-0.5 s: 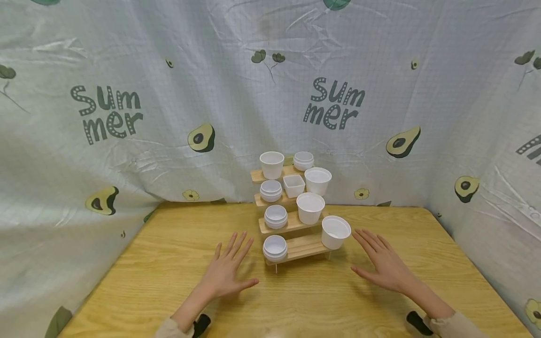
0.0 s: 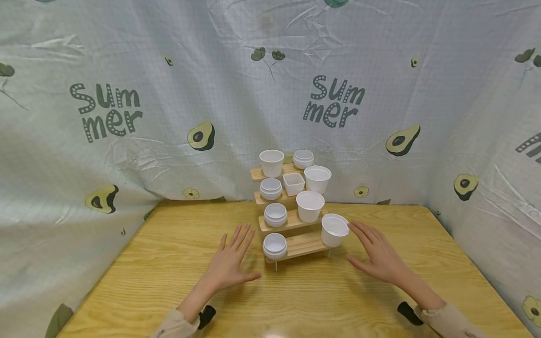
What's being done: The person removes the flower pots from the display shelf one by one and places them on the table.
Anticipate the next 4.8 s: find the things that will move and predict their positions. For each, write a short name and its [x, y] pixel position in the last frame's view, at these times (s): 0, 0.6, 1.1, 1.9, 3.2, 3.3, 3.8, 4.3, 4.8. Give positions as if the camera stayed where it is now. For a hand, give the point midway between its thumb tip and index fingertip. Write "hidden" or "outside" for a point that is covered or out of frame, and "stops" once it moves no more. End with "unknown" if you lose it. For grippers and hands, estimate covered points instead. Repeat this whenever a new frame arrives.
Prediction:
white tapered flower pot: [334, 230] [334, 230] [334, 230] [333, 230] [335, 230] [336, 230] [342, 229] [350, 228] [358, 224]
left hand: [255, 251] [260, 245] [263, 242] [264, 242] unknown
right hand: [344, 241] [336, 235] [326, 228] [320, 225] [322, 224] [322, 225] [329, 226] [336, 225] [345, 221]

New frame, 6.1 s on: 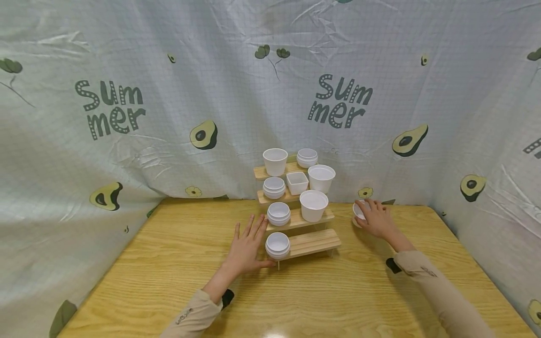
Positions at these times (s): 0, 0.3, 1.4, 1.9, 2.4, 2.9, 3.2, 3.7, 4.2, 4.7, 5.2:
right hand: [351, 210] [350, 208] [347, 205] [348, 206] [349, 206] [353, 209] [353, 212] [350, 221] [345, 228] [335, 235] [321, 239]

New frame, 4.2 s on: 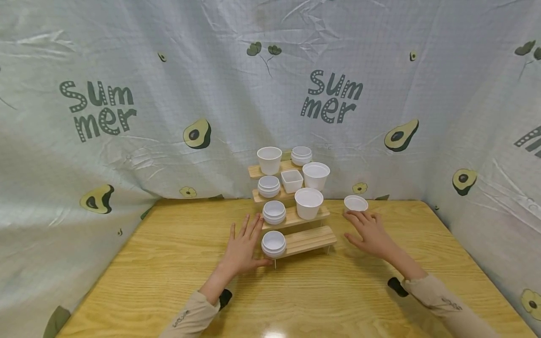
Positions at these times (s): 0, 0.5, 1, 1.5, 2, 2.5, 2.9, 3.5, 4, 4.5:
right hand: [340, 225] [331, 231] [317, 236] [298, 242] [280, 246] [269, 245] [265, 246] stops

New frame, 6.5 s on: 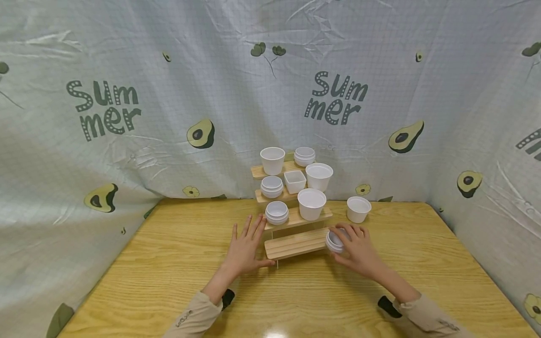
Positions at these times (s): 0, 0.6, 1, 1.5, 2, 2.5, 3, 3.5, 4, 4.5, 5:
small round white ribbed pot: [337, 240] [355, 235] [367, 231] [381, 224] [388, 216] [389, 209] [389, 207] [385, 210] stops
right hand: [327, 241] [345, 236] [357, 232] [371, 226] [378, 215] [380, 209] [380, 206] [377, 210] [374, 212] stops

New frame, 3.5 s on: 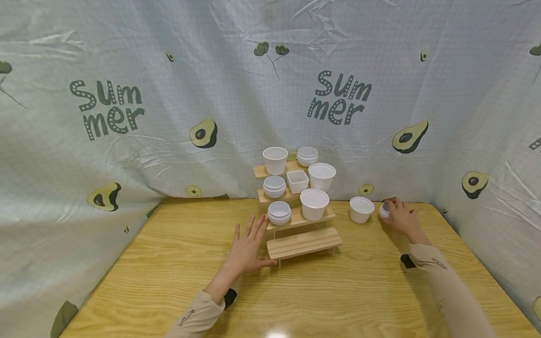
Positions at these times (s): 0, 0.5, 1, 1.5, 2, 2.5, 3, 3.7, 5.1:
right hand: [380, 211] [377, 212] [375, 212] [376, 213] [377, 214] [371, 217] [360, 221] [336, 216] [302, 202]

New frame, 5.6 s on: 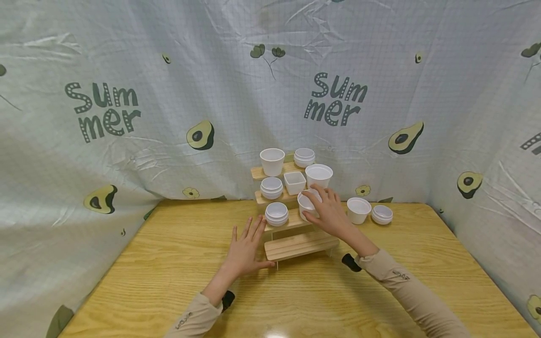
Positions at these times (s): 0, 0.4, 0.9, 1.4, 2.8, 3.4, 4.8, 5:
white tapered flower pot: [311, 206] [311, 206] [315, 211] [324, 216] [375, 230] [392, 229] [409, 215] [408, 214]
right hand: [299, 202] [299, 204] [301, 209] [312, 213] [365, 226] [382, 226] [401, 211] [399, 210]

